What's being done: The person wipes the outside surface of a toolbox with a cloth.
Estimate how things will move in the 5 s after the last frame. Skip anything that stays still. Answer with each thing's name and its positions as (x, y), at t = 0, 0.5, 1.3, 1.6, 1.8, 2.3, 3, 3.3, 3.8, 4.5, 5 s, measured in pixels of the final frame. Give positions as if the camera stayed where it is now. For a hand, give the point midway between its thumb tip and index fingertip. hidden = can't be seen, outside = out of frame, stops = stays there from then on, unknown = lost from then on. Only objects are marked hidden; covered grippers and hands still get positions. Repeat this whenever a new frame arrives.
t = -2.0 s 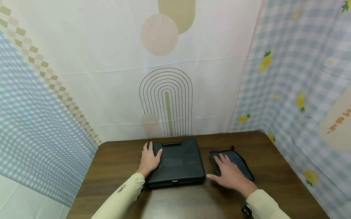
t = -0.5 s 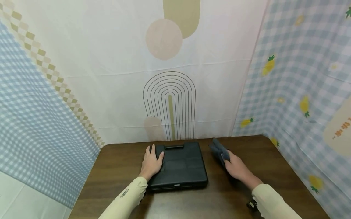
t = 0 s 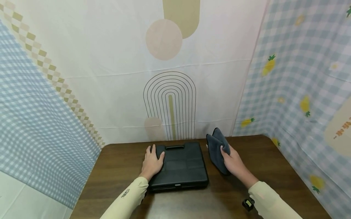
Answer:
dark blue-gray folded cloth: (218, 150) (199, 139) (184, 146) (183, 148) (183, 148) (183, 147) (196, 145) (197, 145) (197, 145) (201, 149) (207, 161)
right hand: (223, 141) (198, 136) (173, 142) (172, 145) (172, 145) (173, 144) (190, 138) (195, 138) (196, 139) (201, 144) (205, 157)

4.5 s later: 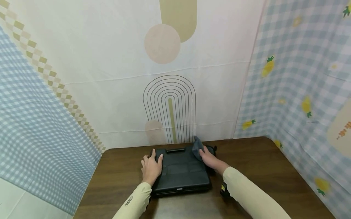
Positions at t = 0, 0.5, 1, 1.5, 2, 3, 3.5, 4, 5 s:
dark blue-gray folded cloth: (202, 152) (208, 164) (211, 176) (211, 177) (204, 177) (196, 177) (188, 178) (186, 178) (203, 178)
right hand: (202, 147) (206, 160) (209, 174) (207, 176) (199, 183) (186, 184) (176, 186) (175, 186) (196, 185)

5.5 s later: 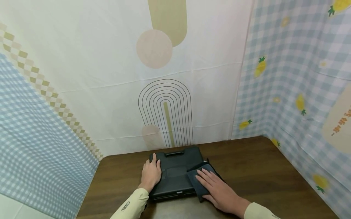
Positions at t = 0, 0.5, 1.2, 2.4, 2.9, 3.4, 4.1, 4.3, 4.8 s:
dark blue-gray folded cloth: (205, 181) (201, 178) (195, 156) (193, 154) (186, 156) (186, 157) (187, 178) (188, 185) (189, 186)
right hand: (199, 186) (195, 175) (188, 151) (182, 150) (173, 152) (173, 156) (172, 181) (172, 191) (175, 192)

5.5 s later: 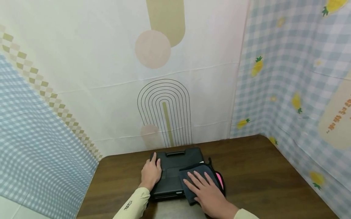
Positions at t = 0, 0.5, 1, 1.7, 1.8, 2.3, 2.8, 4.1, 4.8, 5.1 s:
dark blue-gray folded cloth: (200, 183) (203, 184) (204, 177) (199, 155) (200, 155) (197, 152) (192, 151) (191, 160) (196, 180) (197, 180)
right hand: (189, 189) (195, 186) (199, 170) (195, 148) (196, 148) (192, 146) (183, 148) (179, 160) (182, 183) (184, 184)

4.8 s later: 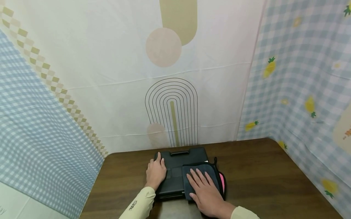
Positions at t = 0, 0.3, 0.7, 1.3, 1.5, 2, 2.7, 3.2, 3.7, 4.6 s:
dark blue-gray folded cloth: (202, 182) (203, 182) (207, 182) (212, 182) (213, 181) (212, 176) (205, 155) (204, 154) (200, 151) (188, 152)

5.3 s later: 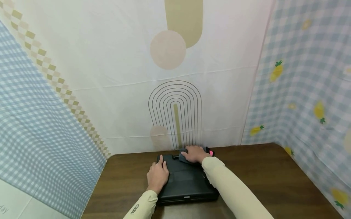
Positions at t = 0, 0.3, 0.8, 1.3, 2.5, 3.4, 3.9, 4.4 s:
dark blue-gray folded cloth: (195, 155) (201, 156) (205, 157) (209, 164) (213, 187) (193, 189) (195, 190) (212, 189)
right hand: (185, 150) (195, 147) (201, 146) (208, 155) (204, 189) (179, 194) (182, 194) (202, 191)

